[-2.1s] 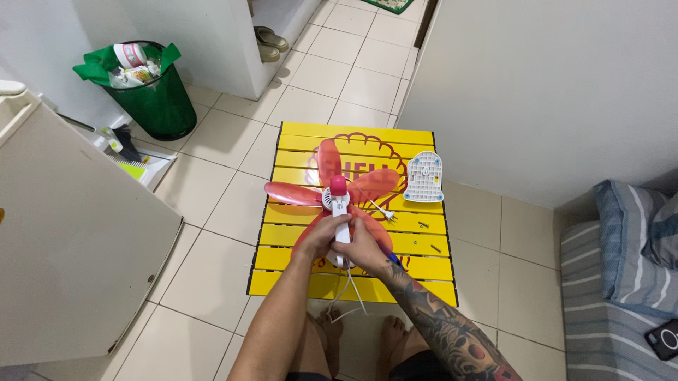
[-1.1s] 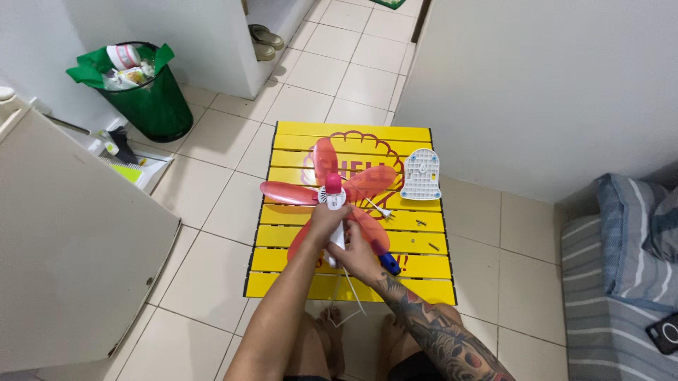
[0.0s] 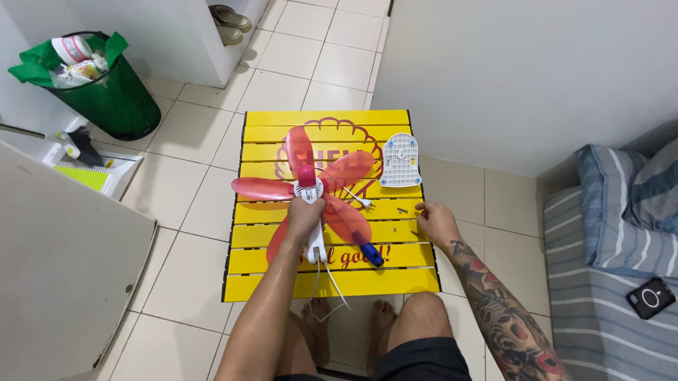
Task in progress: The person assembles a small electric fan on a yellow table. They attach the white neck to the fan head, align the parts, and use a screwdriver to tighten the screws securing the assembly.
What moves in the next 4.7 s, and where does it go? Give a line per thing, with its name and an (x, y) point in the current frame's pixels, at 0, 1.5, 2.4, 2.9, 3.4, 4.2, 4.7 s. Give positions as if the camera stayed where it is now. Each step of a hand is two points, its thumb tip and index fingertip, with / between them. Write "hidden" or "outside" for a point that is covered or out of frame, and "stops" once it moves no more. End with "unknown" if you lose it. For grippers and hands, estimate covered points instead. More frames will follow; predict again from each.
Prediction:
small metal screw: (403, 211) (405, 203) (321, 193) (323, 194) (324, 193) hidden hidden
right hand: (421, 218)/(420, 208) (408, 207)/(416, 206) (326, 195)/(326, 195) (329, 194)/(329, 193) (329, 192)/(327, 195) (326, 190)/(326, 198) (329, 194)/(327, 192)

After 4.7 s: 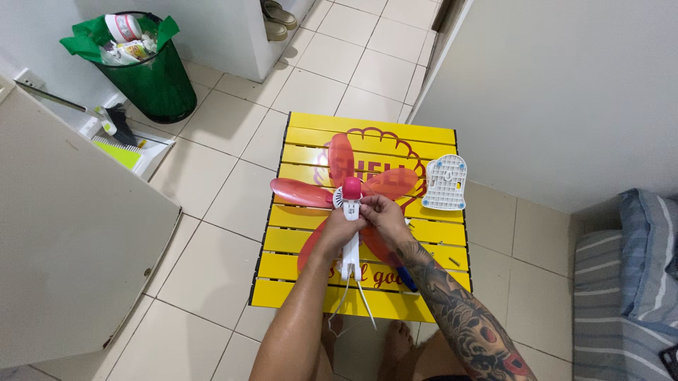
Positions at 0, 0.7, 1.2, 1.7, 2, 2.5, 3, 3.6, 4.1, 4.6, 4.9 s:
left hand: (366, 221)/(366, 216) (364, 221)/(365, 217) (363, 221)/(366, 213) (364, 220)/(361, 218) (363, 220)/(360, 218) (363, 222)/(360, 218) (363, 222)/(360, 217) (360, 221)/(359, 218) (363, 216)/(360, 216) (343, 207)/(359, 212) (343, 202)/(354, 209)
right hand: (364, 207)/(361, 204) (361, 208)/(360, 210) (364, 210)/(358, 210) (420, 221)/(420, 214) (445, 242)/(449, 238) (428, 252)/(432, 248) (428, 249)/(430, 247) (427, 251)/(430, 246) (424, 241)/(429, 242) (358, 213)/(355, 215) (354, 214)/(354, 216)

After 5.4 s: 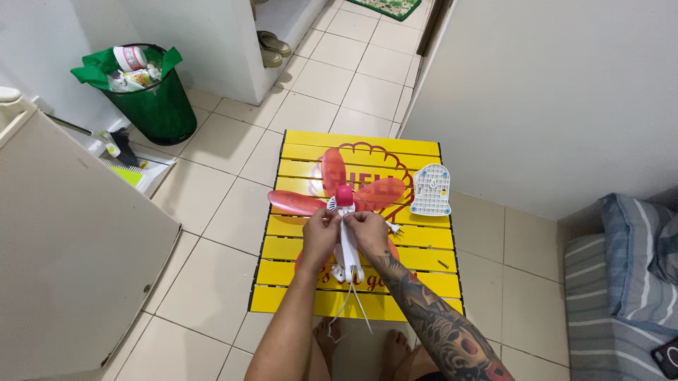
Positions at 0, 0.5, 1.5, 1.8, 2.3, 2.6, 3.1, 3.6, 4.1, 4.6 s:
left hand: (339, 215)/(338, 217) (342, 218)/(340, 217) (332, 211)/(335, 213) (332, 211)/(333, 216) (331, 211)/(333, 215) (331, 212)/(333, 215) (332, 211)/(334, 215) (352, 224)/(334, 213) (348, 223)/(331, 211) (347, 222)/(331, 210)
right hand: (347, 217)/(348, 219) (349, 217)/(347, 220) (345, 230)/(349, 213) (345, 229)/(350, 213) (343, 228)/(348, 213) (343, 228)/(349, 213) (344, 228)/(349, 214) (353, 233)/(345, 211) (390, 227)/(385, 216) (386, 275)/(400, 255)

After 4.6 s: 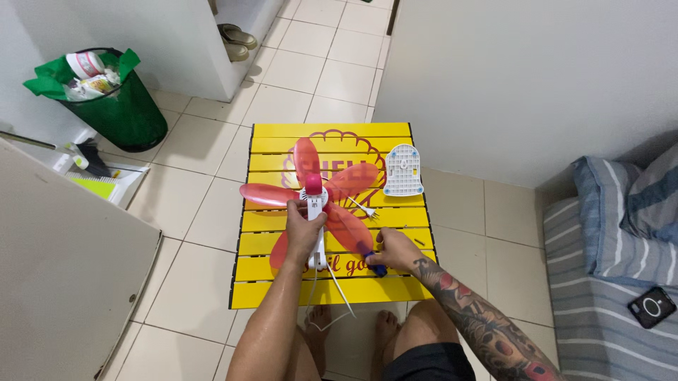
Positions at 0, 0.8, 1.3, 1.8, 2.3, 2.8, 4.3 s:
blue-handled screwdriver: (370, 257) (391, 220) (367, 212) (367, 212) (367, 214) (367, 213) (369, 207)
right hand: (369, 261)/(382, 241) (399, 232)/(404, 225) (378, 221)/(377, 206) (379, 221)/(378, 206) (379, 222)/(378, 207) (380, 221)/(379, 206) (393, 200)/(387, 201)

